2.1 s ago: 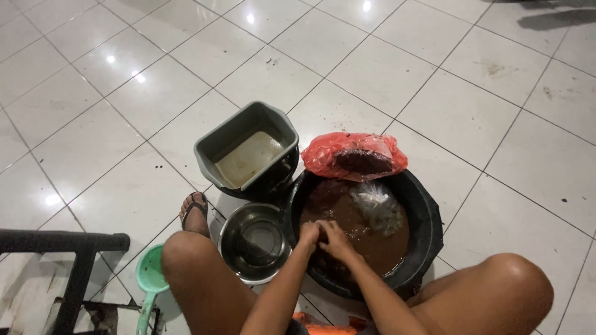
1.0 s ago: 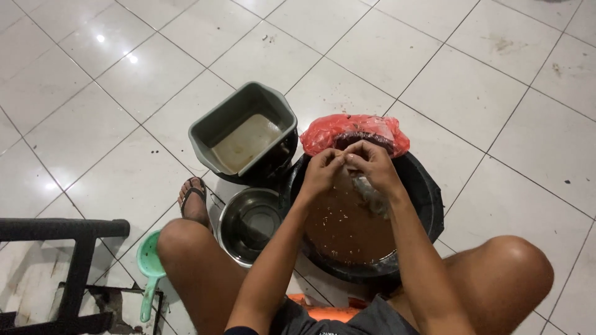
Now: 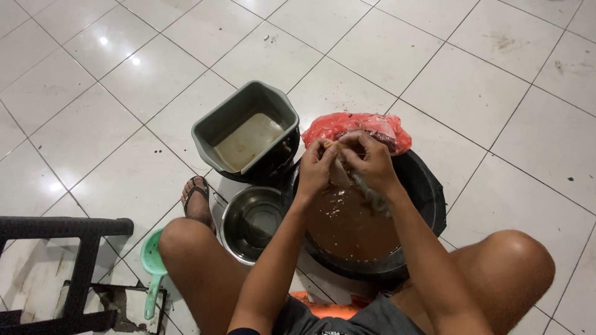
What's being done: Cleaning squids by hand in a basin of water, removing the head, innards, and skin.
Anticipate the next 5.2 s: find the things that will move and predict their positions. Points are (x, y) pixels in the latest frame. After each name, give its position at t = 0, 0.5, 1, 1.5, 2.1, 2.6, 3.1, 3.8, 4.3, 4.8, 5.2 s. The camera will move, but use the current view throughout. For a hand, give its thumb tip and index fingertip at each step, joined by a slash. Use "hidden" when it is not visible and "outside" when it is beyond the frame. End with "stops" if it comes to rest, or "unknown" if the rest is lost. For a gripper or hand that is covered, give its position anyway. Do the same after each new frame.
small pale squid: (339, 167) (340, 164) (340, 161) (339, 155) (343, 165) (335, 161) (343, 160) (340, 165) stops
left hand: (334, 147)/(335, 145) (334, 144)/(333, 142) (336, 145)/(336, 144) (336, 143)/(334, 140) (345, 153)/(345, 147) (329, 144)/(327, 141) (344, 159)/(341, 154) (349, 176)/(349, 161) (347, 181)/(346, 165) (348, 169)/(341, 165) (338, 179)/(343, 169)
right hand: (341, 150)/(338, 139) (352, 146)/(344, 138) (339, 153)/(342, 139) (339, 150)/(345, 146) (353, 157)/(354, 163) (355, 153)/(349, 144) (353, 147)/(353, 155) (351, 157)/(343, 151) (345, 161)/(342, 154) (355, 154)/(344, 152) (346, 159)/(345, 155)

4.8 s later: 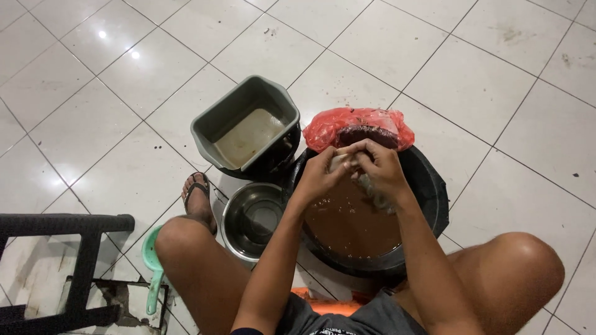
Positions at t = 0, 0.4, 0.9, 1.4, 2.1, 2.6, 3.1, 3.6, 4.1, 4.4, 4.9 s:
left hand: (349, 168)/(342, 163) (339, 177)/(344, 167) (347, 176)/(346, 166) (345, 175)/(343, 165) (337, 168)/(342, 170) (341, 170)/(346, 159) (340, 168)/(340, 160) (343, 167)/(343, 164) (336, 165)/(346, 162) (340, 165)/(346, 162) (334, 172)/(343, 161)
right hand: (356, 152)/(345, 151) (348, 158)/(346, 154) (349, 155)/(346, 152) (346, 162)/(345, 151) (346, 165)/(340, 156) (348, 155)/(342, 156) (353, 155)/(344, 151) (350, 161)/(344, 159) (349, 162)/(348, 158) (345, 166)/(342, 159) (344, 163)/(339, 159)

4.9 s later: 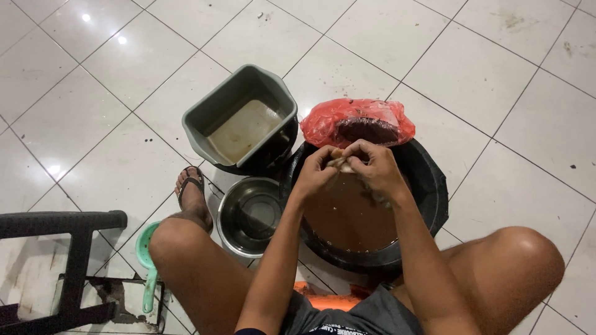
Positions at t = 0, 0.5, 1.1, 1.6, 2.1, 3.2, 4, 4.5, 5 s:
small pale squid: (340, 164) (336, 167) (318, 193) (327, 199) (330, 197) hidden hidden hidden (332, 209)
left hand: (335, 170)/(345, 158) (336, 157)/(342, 153) (312, 182)/(311, 181) (325, 201)/(328, 201) (329, 195)/(330, 193) (331, 210)/(329, 206) (323, 203)/(318, 198) (313, 198)/(315, 191) (335, 218)/(328, 210)
right hand: (347, 161)/(341, 157) (340, 163)/(341, 153) (366, 212)/(365, 206) (336, 201)/(334, 201) (331, 197)/(328, 188) (342, 205)/(337, 191) (329, 207)/(328, 191) (322, 202)/(321, 201) (329, 206)/(329, 208)

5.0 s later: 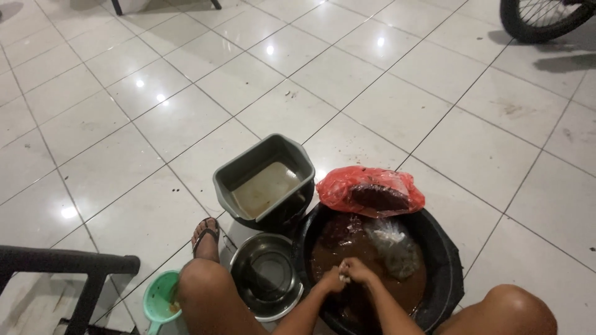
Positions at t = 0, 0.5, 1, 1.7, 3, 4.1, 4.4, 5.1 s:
small pale squid: (344, 273) (348, 281) (354, 245) (373, 213) (361, 220) (360, 218) (357, 215) (371, 222)
left hand: (347, 282)/(340, 274) (346, 280)/(346, 282) (362, 253)/(360, 249) (385, 222)/(380, 216) (372, 217)/(373, 209) (371, 205)/(370, 202) (362, 200)/(362, 197) (367, 206)/(369, 203)
right hand: (340, 270)/(340, 271) (358, 272)/(356, 266) (354, 245)/(353, 240) (370, 203)/(366, 203) (368, 200)/(371, 206) (373, 209)/(366, 194) (375, 201)/(368, 187) (386, 199)/(375, 195)

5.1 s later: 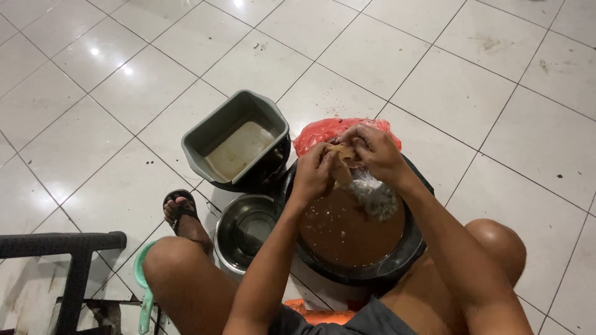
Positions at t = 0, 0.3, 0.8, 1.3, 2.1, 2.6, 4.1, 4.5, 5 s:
small pale squid: (340, 167) (334, 153) (339, 157) (332, 155) (328, 166) (321, 222) (334, 232) stops
left hand: (336, 151)/(338, 149) (326, 144)/(333, 146) (329, 146)/(337, 146) (316, 142)/(322, 142) (304, 150)/(313, 152) (315, 206)/(318, 208) (325, 225)/(326, 221) (328, 224)/(329, 221) (324, 218)/(326, 217)
right hand: (353, 142)/(342, 140) (336, 158)/(340, 146) (349, 154)/(346, 145) (332, 160)/(337, 146) (349, 163)/(335, 161) (352, 224)/(353, 222) (340, 229)/(336, 229) (339, 226)/(338, 229) (324, 222)/(334, 222)

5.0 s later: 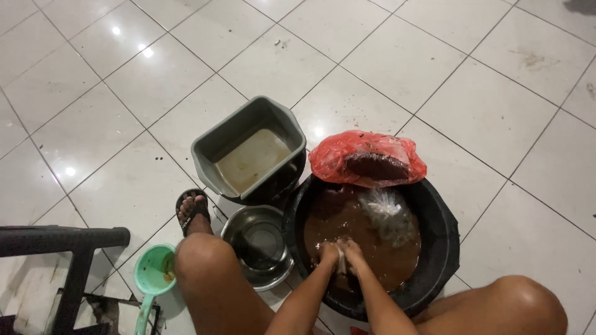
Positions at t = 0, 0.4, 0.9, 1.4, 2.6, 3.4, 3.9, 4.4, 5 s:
small pale squid: (341, 258) (344, 262) (330, 246) (339, 241) (276, 189) hidden hidden hidden hidden
left hand: (334, 241)/(337, 240) (336, 243)/(339, 243) (333, 238)/(336, 239) (335, 236)/(337, 238) (282, 199)/(279, 186) (314, 224)/(312, 213) (337, 239)/(329, 225) (351, 263)/(345, 256) (335, 266)/(332, 258)
right hand: (333, 243)/(344, 243) (345, 246)/(344, 247) (333, 246)/(337, 253) (344, 230)/(341, 238) (346, 229)/(350, 215) (315, 228)/(319, 229) (358, 228)/(349, 222) (360, 238)/(360, 235) (342, 273)/(335, 270)

